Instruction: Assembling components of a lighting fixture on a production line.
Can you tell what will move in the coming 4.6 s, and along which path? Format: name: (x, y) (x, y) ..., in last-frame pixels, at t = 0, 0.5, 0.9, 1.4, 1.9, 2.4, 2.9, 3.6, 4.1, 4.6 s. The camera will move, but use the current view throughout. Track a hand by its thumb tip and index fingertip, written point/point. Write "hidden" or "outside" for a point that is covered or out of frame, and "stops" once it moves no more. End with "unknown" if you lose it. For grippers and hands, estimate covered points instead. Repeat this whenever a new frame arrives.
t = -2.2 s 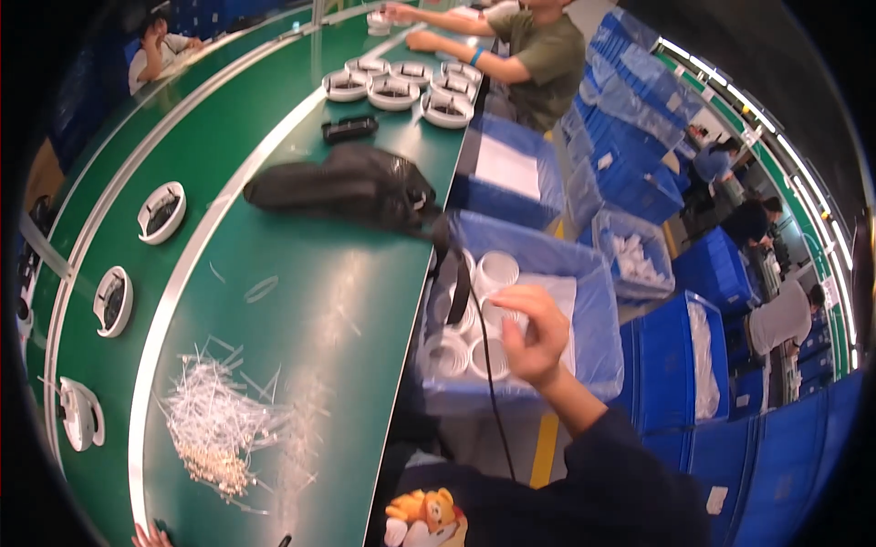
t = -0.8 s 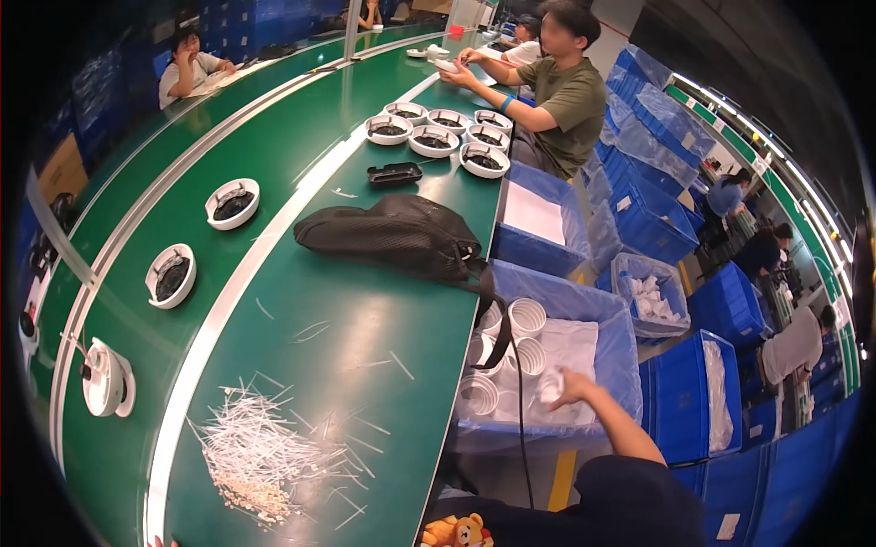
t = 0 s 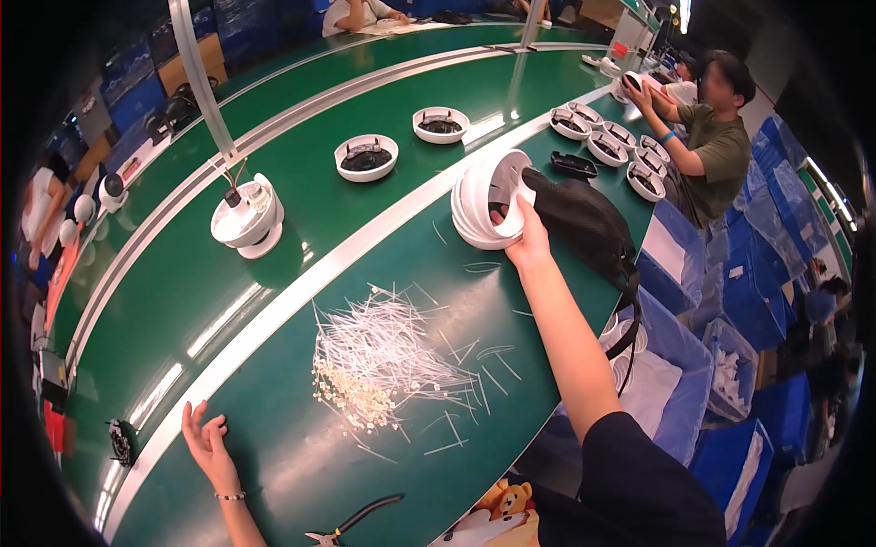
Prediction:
stack of white plastic rings: (490, 198) (456, 202) stops
stack of white plastic rings: hidden hidden hidden (613, 375) (606, 385) (651, 377) (547, 255) (533, 246) (519, 246) (524, 240)
round black fixture component: (120, 440) (120, 440) (120, 440) (120, 440) (120, 440) (120, 440) (120, 440) (164, 377) (152, 506) outside
left hand: (211, 424)/(188, 401) (210, 424)/(190, 401) (207, 422)/(190, 399) (188, 417)/(177, 397) (199, 420)/(185, 407) (196, 418)/(181, 399) (215, 425)/(197, 406) (176, 399)/(163, 383) (157, 528)/(147, 516) outside
right hand: (517, 198)/(511, 197) (530, 215)/(523, 231) (588, 231)/(577, 214) (602, 395)/(613, 384) (586, 396)/(588, 392) (651, 371)/(660, 360) (580, 269)/(565, 253) (577, 261)/(565, 246) (542, 275)/(556, 241) (511, 274)/(520, 265)

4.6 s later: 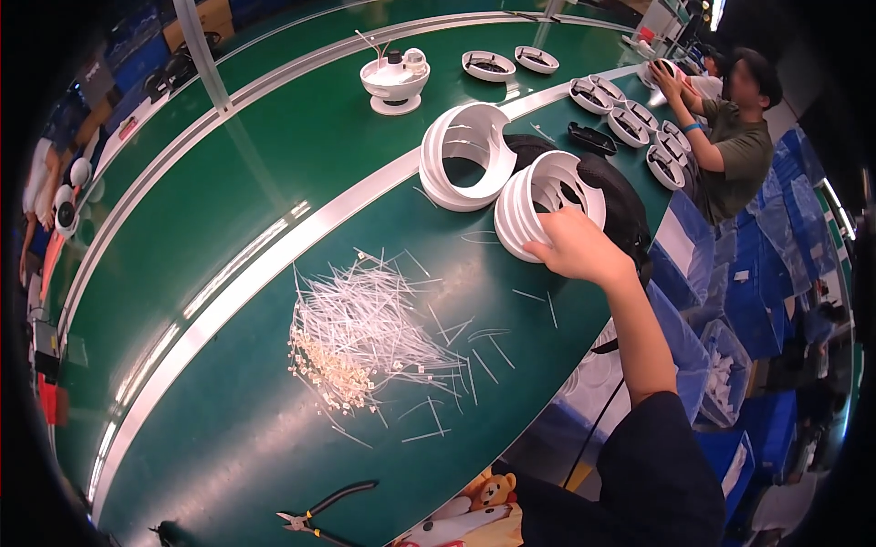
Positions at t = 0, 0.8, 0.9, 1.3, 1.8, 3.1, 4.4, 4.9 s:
stack of white plastic rings: (637, 326) (637, 326) (637, 326) (623, 325) (619, 335) (618, 279) stops
stack of white plastic rings: (573, 371) (573, 371) (573, 371) (573, 371) (573, 371) hidden (557, 372) (556, 377)
right hand: (530, 244)/(541, 235) (671, 263)/(694, 240) (701, 290)/(714, 278) (616, 343)/(622, 329) (601, 346)/(606, 342) (637, 298)/(654, 296) (548, 395)/(547, 387) (544, 391)/(546, 389)

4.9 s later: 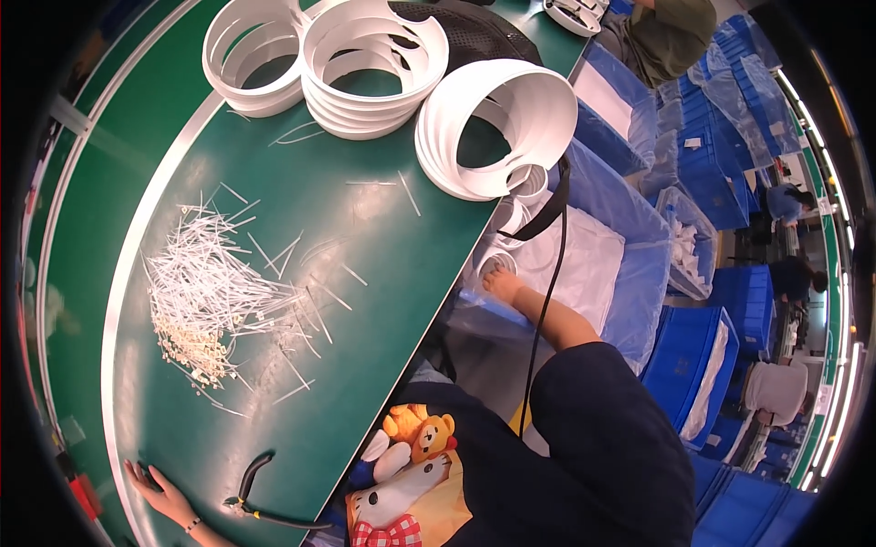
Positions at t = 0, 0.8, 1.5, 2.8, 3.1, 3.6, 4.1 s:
stack of white plastic rings: (495, 271) (510, 261) (195, 110) (226, 133) (221, 133) (181, 157) (181, 157)
right hand: (488, 289)/(490, 285) (515, 282)/(521, 245) (221, 104)/(224, 99) (201, 186)/(216, 167) (208, 202)/(231, 168) (320, 182)/(261, 1) (509, 251)/(511, 228)

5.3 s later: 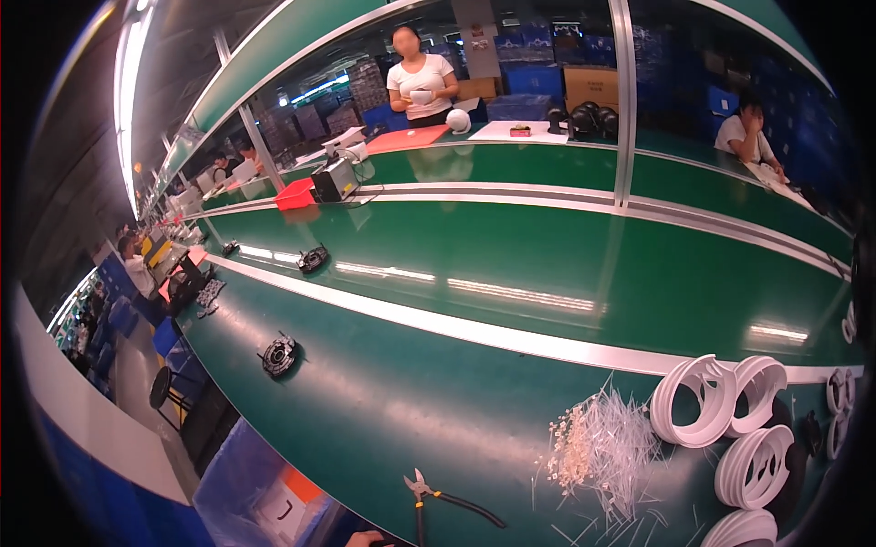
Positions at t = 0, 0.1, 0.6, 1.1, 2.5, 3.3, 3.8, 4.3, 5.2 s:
stack of white plastic rings: hidden hidden hidden hidden hidden (694, 530) (694, 520) (689, 498) (681, 504)
left hand: (396, 545)/(392, 542) outside/(391, 546) outside outside/(388, 546) (338, 539)/(340, 536) (380, 522)/(383, 516) (393, 519)/(395, 511) (418, 513)/(423, 504) (432, 536)/(443, 526)
right hand: (649, 542)/(661, 535) (654, 541)/(666, 533) outside outside unknown

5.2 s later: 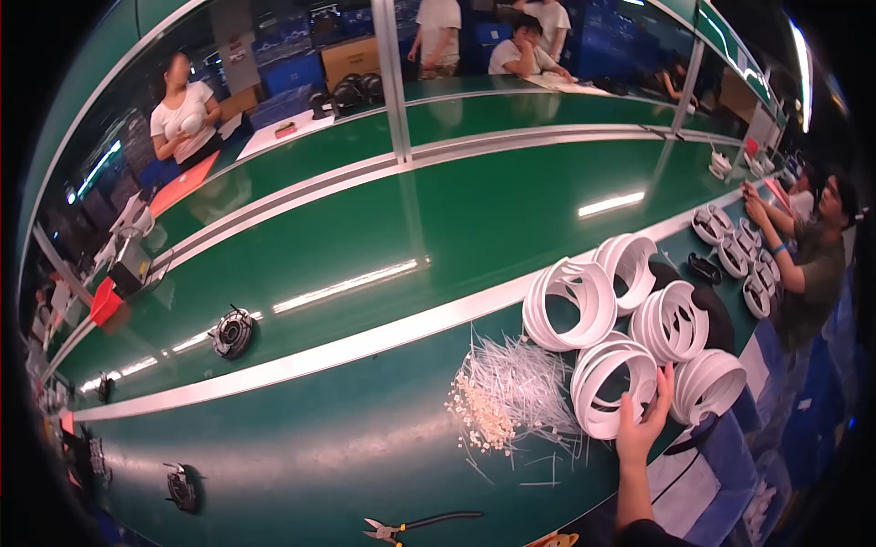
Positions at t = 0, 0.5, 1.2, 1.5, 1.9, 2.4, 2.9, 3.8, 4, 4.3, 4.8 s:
stack of white plastic rings: (615, 388) (598, 381) (600, 381) (601, 379) (595, 370) (615, 363) (614, 367) (621, 363) stops
single white plastic ring: hidden hidden (614, 345) (644, 320) (650, 356) (664, 316) (635, 345) hidden hidden hidden hidden
round black fixture component: (233, 332) (233, 332) (233, 332) (233, 332) (233, 332) (233, 332) (233, 332) (345, 293) (322, 319) (214, 433) (208, 452)
left hand: outside/(433, 537) outside outside/(478, 540) (584, 435)/(608, 411) (575, 413)/(585, 408) (593, 391)/(594, 394) (606, 424)/(600, 402) (364, 311)/(356, 301) (335, 331)/(326, 329) (234, 447)/(214, 416) outside
right hand: (621, 398)/(658, 369) (636, 363)/(648, 341) (628, 311)/(630, 301) (669, 291)/(666, 282) (642, 338)/(635, 331) (652, 309)/(643, 301) (647, 321)/(652, 311) (652, 328)/(652, 279) unknown

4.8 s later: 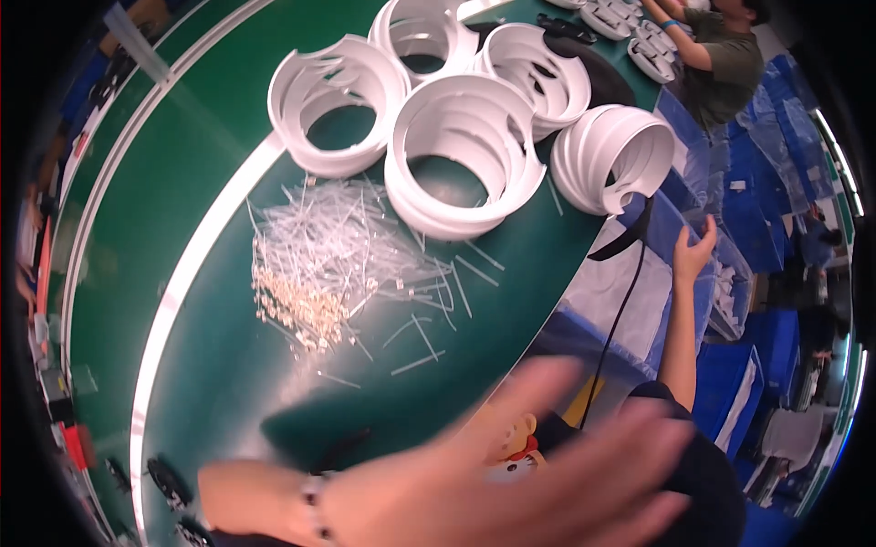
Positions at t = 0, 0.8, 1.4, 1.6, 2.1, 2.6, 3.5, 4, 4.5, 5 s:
stack of white plastic rings: hidden hidden hidden (605, 204) (712, 232) (539, 231) (551, 228) (560, 240) (547, 213) (547, 213)
left hand: (580, 493)/(615, 495) (423, 500)/(424, 491) (425, 463)/(430, 445) (421, 471)/(422, 456) (397, 488)/(396, 477) (366, 503)/(343, 495) (403, 420)/(404, 406) (356, 451)/(363, 447) (267, 538)/(274, 539) (250, 517)/(243, 501)
right hand: (687, 226)/(705, 214) (572, 226)/(570, 201) (590, 210)/(597, 197) (594, 211)/(601, 202) (725, 274)/(717, 268) (574, 247)/(563, 219) (559, 262)/(622, 227) (591, 215)/(607, 185) (615, 169)/(644, 132) (683, 350)/(711, 349)

